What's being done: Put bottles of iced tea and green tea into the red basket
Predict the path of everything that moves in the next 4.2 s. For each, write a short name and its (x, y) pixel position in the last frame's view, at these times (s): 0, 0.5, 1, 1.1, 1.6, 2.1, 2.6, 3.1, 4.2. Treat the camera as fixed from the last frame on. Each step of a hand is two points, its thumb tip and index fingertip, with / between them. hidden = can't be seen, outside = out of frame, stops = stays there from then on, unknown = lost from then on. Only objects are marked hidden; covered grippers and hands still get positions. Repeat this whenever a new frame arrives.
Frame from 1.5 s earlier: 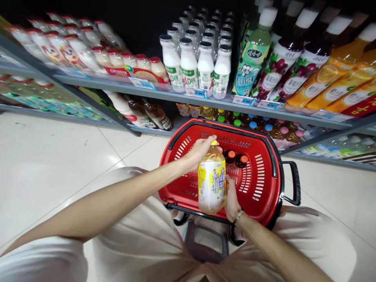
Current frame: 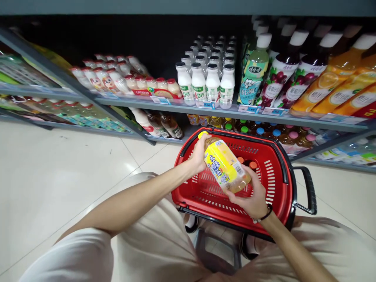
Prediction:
yellow-capped green tea bottle: (225, 164) (217, 172) (220, 169) (223, 169) (226, 182) (241, 173) (238, 177) (232, 172) (225, 184)
left hand: (211, 135)/(215, 142) (214, 143)/(213, 147) (212, 142)/(217, 147) (214, 142)/(218, 147) (228, 148)/(230, 155) unknown
right hand: (228, 191)/(241, 167) (218, 196)/(233, 164) (229, 183)/(232, 167) (239, 177)/(235, 166) (233, 178)/(229, 173) (254, 165)/(239, 166) (252, 167)/(235, 170) (234, 179)/(233, 168) (227, 175)/(218, 182)

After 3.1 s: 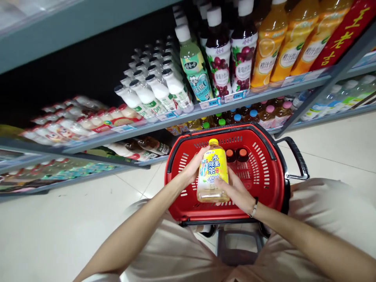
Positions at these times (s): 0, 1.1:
yellow-capped green tea bottle: (213, 172) (209, 187)
left hand: (211, 146)/(219, 155) (203, 155)/(214, 163)
right hand: (212, 181)/(214, 168) (215, 174)/(206, 186)

